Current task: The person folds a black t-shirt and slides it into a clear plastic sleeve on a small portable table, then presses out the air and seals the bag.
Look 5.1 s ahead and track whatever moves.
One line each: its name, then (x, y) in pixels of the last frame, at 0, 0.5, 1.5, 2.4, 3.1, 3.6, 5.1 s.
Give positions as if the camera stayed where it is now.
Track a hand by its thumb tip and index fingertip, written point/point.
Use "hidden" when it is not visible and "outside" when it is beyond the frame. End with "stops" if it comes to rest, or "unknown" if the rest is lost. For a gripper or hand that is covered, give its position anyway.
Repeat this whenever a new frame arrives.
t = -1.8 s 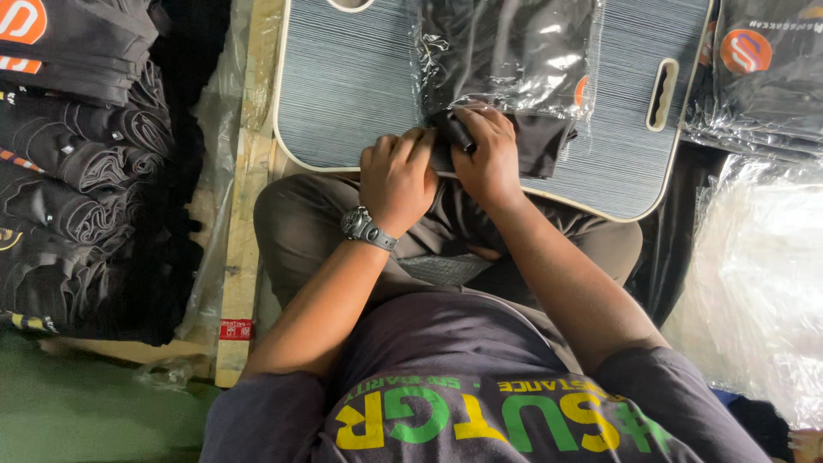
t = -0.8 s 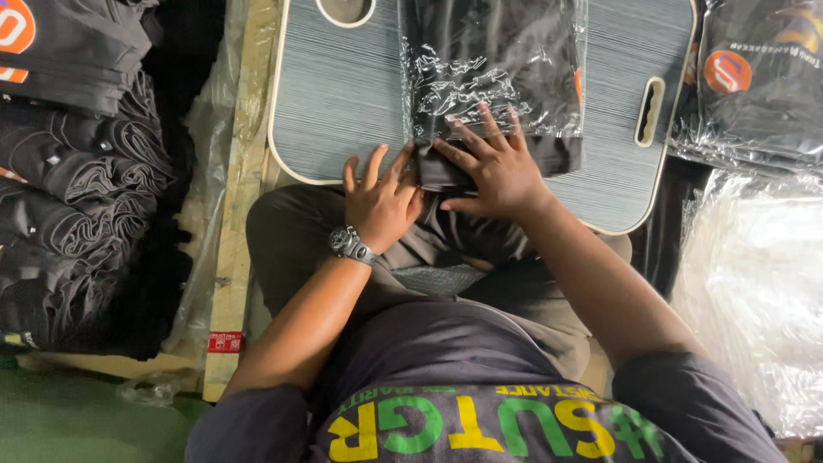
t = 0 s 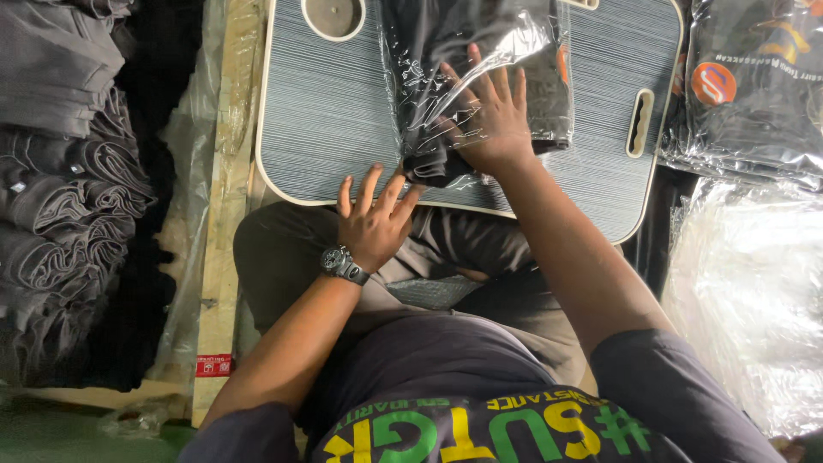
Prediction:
folded black printed t-shirt: (481, 75) (470, 81) (480, 82) (511, 79) (504, 87) (499, 76) (486, 75)
clear plastic sleeve: (478, 72) (470, 89) (504, 99) (511, 92) (503, 95) (501, 87) (489, 86)
left hand: (412, 203)/(422, 187) (400, 226)/(414, 198) (542, 190)/(553, 189) (466, 205)/(487, 155) (418, 172)/(420, 149) (413, 159)/(413, 143) (397, 174)/(408, 154)
right hand: (439, 122)/(444, 66) (458, 157)/(490, 99) (466, 26)/outside (473, 184)/(502, 129) (440, 203)/(474, 163) (433, 174)/(458, 139) (424, 161)/(448, 105)

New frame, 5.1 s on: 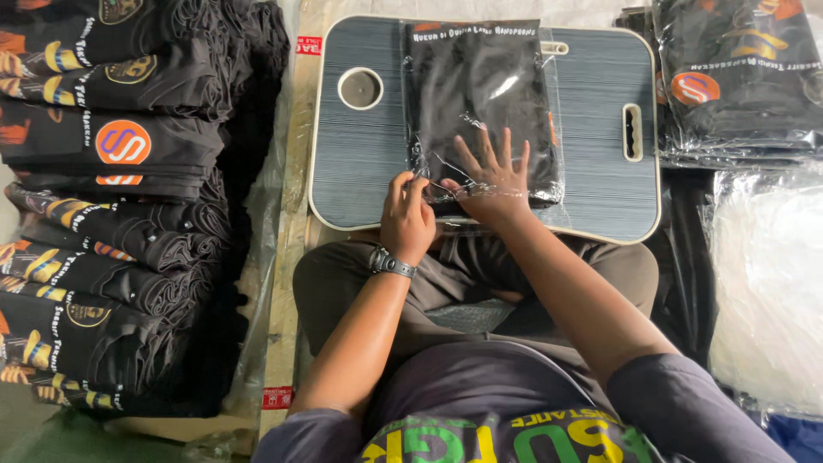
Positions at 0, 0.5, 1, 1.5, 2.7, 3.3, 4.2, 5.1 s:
left hand: (420, 201)/(426, 182) (428, 199)/(424, 195) (442, 216)/(435, 192) (426, 226)/(433, 211) (416, 198)/(383, 171) (419, 201)/(385, 171) (484, 158)/(466, 119) (478, 84)/(465, 54)
right hand: (440, 186)/(454, 141) (448, 205)/(461, 156) (524, 241)/(534, 204) (551, 230)/(549, 215) (559, 195)/(566, 178) (500, 242)/(518, 193) (490, 161)/(510, 121) (486, 83)/(501, 53)

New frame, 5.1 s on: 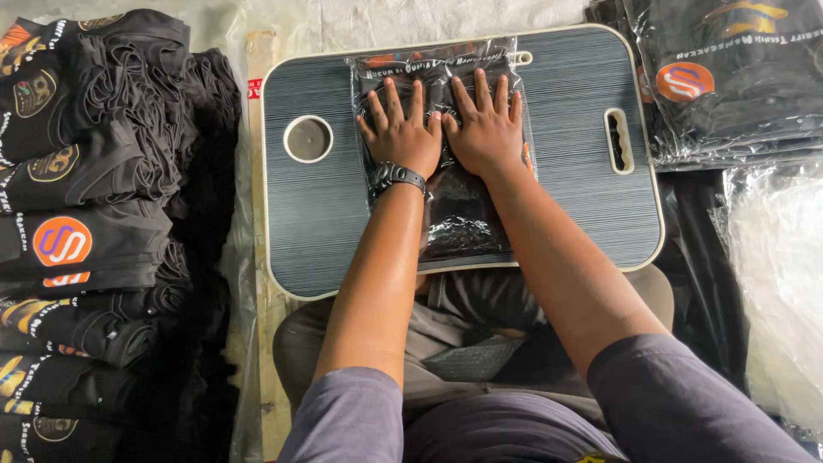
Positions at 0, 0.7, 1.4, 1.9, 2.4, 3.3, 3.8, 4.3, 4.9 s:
folded black printed t-shirt: (445, 144) (448, 164) (463, 183) (613, 137) (753, 93) (743, 112) stops
clear plastic sleeve: (445, 147) (451, 168) (466, 190) (618, 141) (756, 97) (744, 115) stops
left hand: (435, 113)/(418, 82) (346, 180)/(340, 162) (346, 183)/(344, 171) (353, 185)/(347, 172) (358, 190)/(346, 174) (362, 190)/(352, 173) (366, 192)/(358, 175) (368, 192)/(358, 176) (373, 195)/(361, 179)
right hand: (442, 113)/(456, 76) (443, 284)/(432, 219) (474, 262)/(467, 246) unknown

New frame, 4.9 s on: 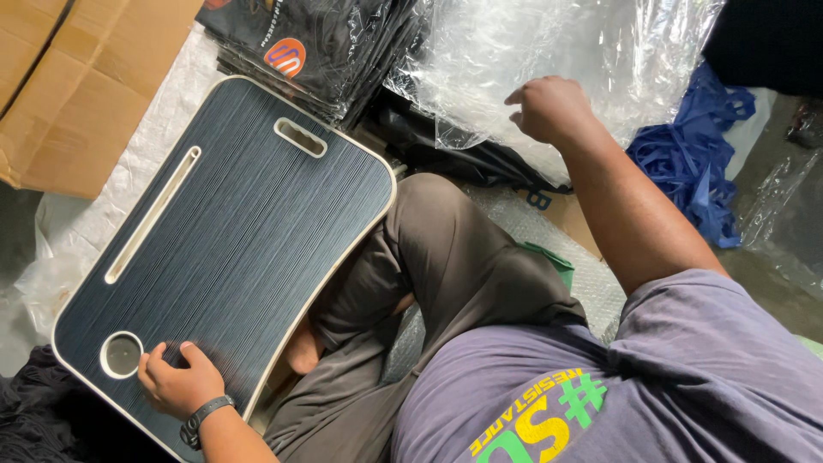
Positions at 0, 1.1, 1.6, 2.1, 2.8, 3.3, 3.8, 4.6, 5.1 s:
clear plastic sleeve: (547, 58) (456, 75) (302, 156) (126, 249) (203, 299) (209, 291) (212, 288) (215, 291) (208, 290)
left hand: (185, 346)/(166, 346) (186, 349)/(165, 350) (187, 357)/(164, 355) (164, 359)/(152, 359) (169, 355)/(148, 341) (201, 298)/(166, 284) (224, 289)/(190, 274) (224, 286)/(190, 271) (192, 332)/(180, 320)
right hand: (514, 111)/(510, 99) (558, 5)/(535, 11) unknown

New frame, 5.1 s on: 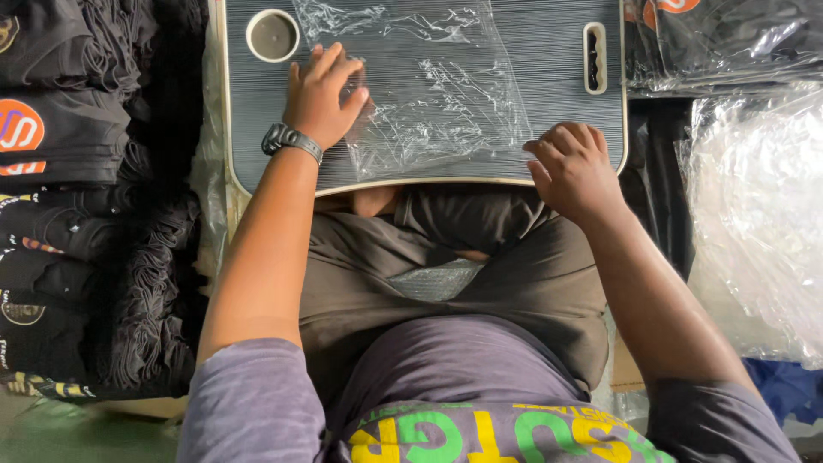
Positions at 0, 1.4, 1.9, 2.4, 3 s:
clear plastic sleeve: (418, 80) (425, 88) (423, 96) (423, 83) (431, 83)
left hand: (362, 91)/(362, 70) (367, 101)/(369, 67) (370, 102)/(359, 56) stops
right hand: (530, 164)/(528, 147) (460, 278)/(439, 232) (473, 115)/(477, 76) (481, 137)/(490, 72) (517, 176)/(520, 132)

